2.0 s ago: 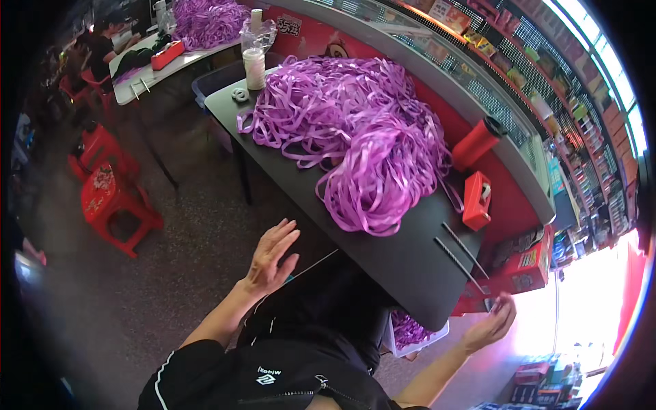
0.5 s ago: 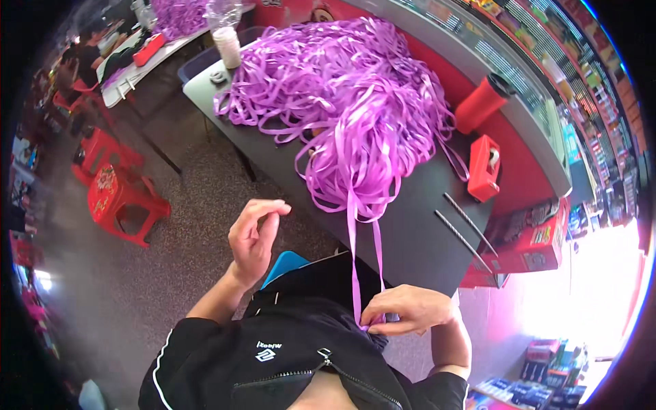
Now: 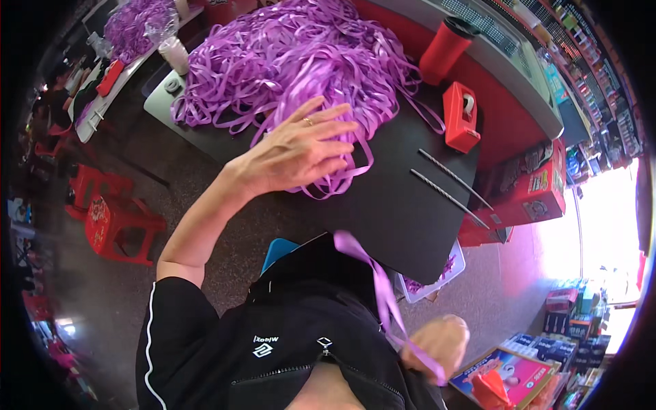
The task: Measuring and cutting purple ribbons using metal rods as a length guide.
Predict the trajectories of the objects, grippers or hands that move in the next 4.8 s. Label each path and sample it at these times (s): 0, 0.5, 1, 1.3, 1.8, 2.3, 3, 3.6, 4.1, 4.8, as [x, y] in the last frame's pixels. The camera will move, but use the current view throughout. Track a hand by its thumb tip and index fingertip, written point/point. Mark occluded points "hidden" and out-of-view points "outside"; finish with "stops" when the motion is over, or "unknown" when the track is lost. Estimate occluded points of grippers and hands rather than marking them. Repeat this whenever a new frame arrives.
purple ribbon loop: [387, 302] [494, 249] [483, 207] [476, 203] [475, 205] [472, 204] [469, 206] [465, 207] [446, 217] [462, 236]
left hand: [340, 166]/[347, 149] [473, 187]/[481, 178] [491, 193]/[494, 188] [482, 196]/[487, 190] [477, 199]/[485, 195] [480, 200]/[486, 195] [479, 197]/[477, 194] [478, 197]/[477, 193] [482, 200]/[480, 196] [482, 194]/[479, 191]
right hand: [443, 379]/[437, 377] [507, 232]/[506, 226] [482, 212]/[477, 210] [472, 206]/[468, 204] [476, 209]/[471, 205] [469, 209]/[465, 206] [471, 204]/[474, 193] [450, 210]/[448, 204] [408, 241]/[405, 240] [449, 271]/[448, 267]

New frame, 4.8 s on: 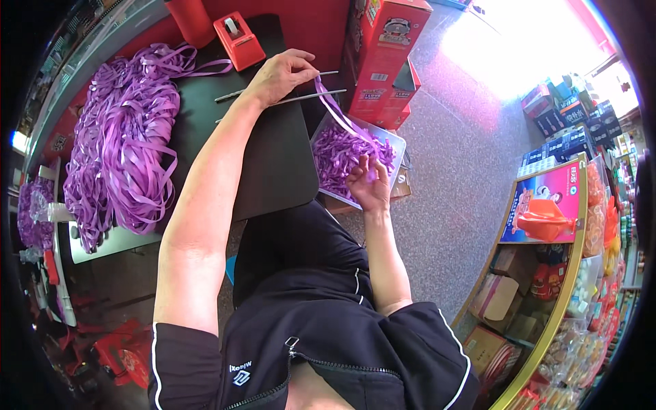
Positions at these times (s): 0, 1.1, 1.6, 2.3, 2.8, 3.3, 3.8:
purple ribbon loop: [346, 123] [355, 136] [338, 134] [324, 128] [323, 114] [326, 107] [328, 112]
right hand: [375, 161]/[370, 159] [403, 195]/[396, 193] [357, 189]/[351, 181] [336, 173]/[328, 174] [355, 140]/[356, 129] [325, 92]/[323, 85] [330, 155]/[331, 150]

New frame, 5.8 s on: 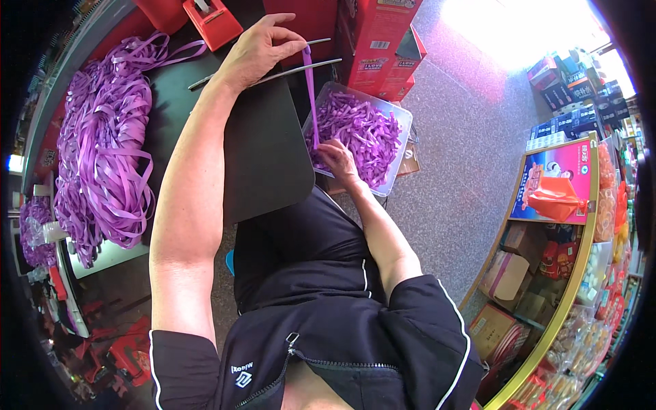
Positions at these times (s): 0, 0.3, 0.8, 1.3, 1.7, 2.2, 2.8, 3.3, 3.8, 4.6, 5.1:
purple ribbon loop: [313, 102] [310, 108] [320, 113] [330, 143] [336, 135] [336, 139] [320, 1] [299, 38] [316, 73] [312, 93] [306, 37]
left hand: [303, 43]/[303, 40] [302, 42]/[302, 41] [300, 42]/[300, 42] [299, 43]/[300, 43] [305, 43]/[306, 41] [317, 46]/[310, 45] [307, 47]/[305, 46] [291, 62]/[295, 56] [291, 59]/[293, 52] [298, 58]/[306, 48] [297, 57]/[302, 47]
right hand: [321, 155]/[318, 149] [320, 180]/[320, 174] [339, 197]/[340, 193] [356, 246]/[356, 243] [361, 244]/[364, 217] [367, 248]/[358, 235] unknown

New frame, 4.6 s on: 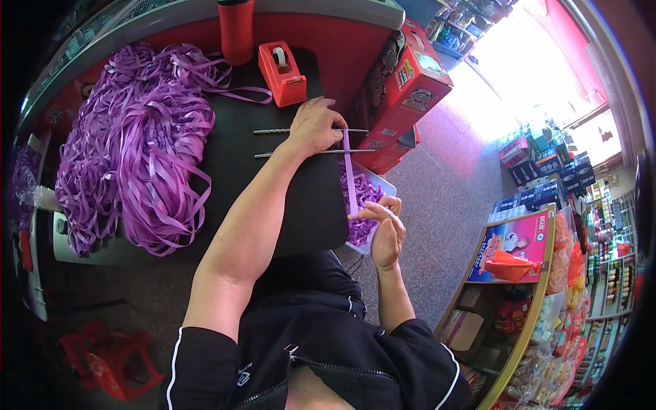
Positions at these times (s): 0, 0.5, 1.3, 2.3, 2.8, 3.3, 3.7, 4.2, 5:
purple ribbon loop: [348, 169] [351, 123] [344, 145] [345, 142] [345, 142] [344, 142] [341, 142] [341, 144] [340, 150]
piece of clear tape: hidden hidden hidden hidden hidden hidden [288, 62] [302, 72] [307, 77]
left hand: [336, 135]/[343, 127] [337, 134]/[340, 125] [336, 133]/[339, 126] [338, 141]/[332, 130] [335, 118]/[355, 126] [316, 118]/[336, 126] [317, 119]/[343, 119] [315, 116]/[342, 117] [321, 116]/[347, 111]
right hand: [387, 220]/[365, 201] [395, 84]/[374, 69] [371, 167]/[352, 158] [374, 143]/[361, 145] [376, 142]/[364, 145] [338, 76]/[333, 72] [293, 61]/[295, 69] [309, 68]/[314, 77] [308, 81]/[309, 92]

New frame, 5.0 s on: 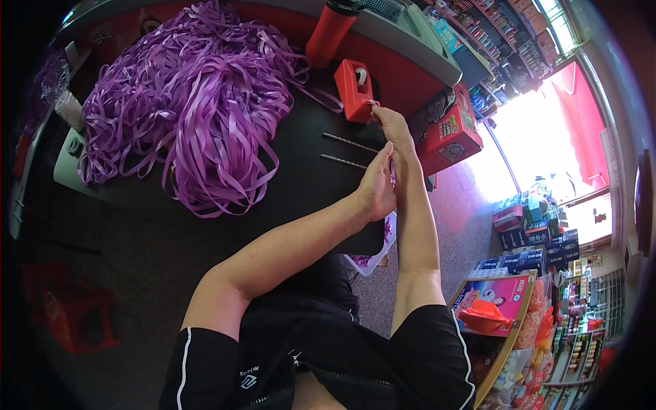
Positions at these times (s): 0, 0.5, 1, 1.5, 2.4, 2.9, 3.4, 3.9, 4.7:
piece of clear tape: [372, 102] [374, 103] [369, 101] hidden hidden hidden [398, 167] [398, 170] [398, 176]
left hand: [389, 142]/[406, 144] [385, 144]/[406, 149] [379, 139]/[402, 142] [373, 136]/[401, 141] [397, 154]/[399, 153] [394, 155]/[397, 155] [386, 150]/[388, 147] stops
right hand: [372, 107]/[368, 116] [373, 108]/[370, 115] [370, 105]/[368, 113] [364, 114]/[366, 115] [408, 160]/[402, 166] [419, 159]/[406, 158] [397, 162]/[393, 163] [393, 168]/[394, 168] [383, 175]/[373, 172]

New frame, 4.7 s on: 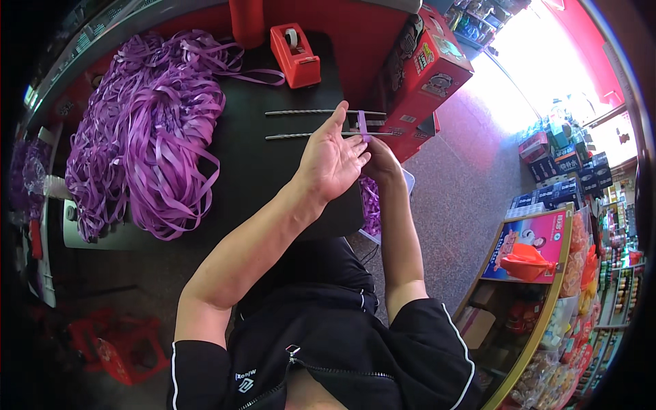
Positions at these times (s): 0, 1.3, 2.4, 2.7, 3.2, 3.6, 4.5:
piece of clear tape: [383, 129] [375, 126] [375, 124] [379, 126] [381, 130] [374, 124] [363, 119]
right hand: [365, 134]/[354, 132] [371, 128]/[367, 130] [374, 103]/[371, 125] [373, 114]/[371, 124] [378, 115]/[375, 123] [370, 114]/[372, 123] [363, 113]/[373, 114]

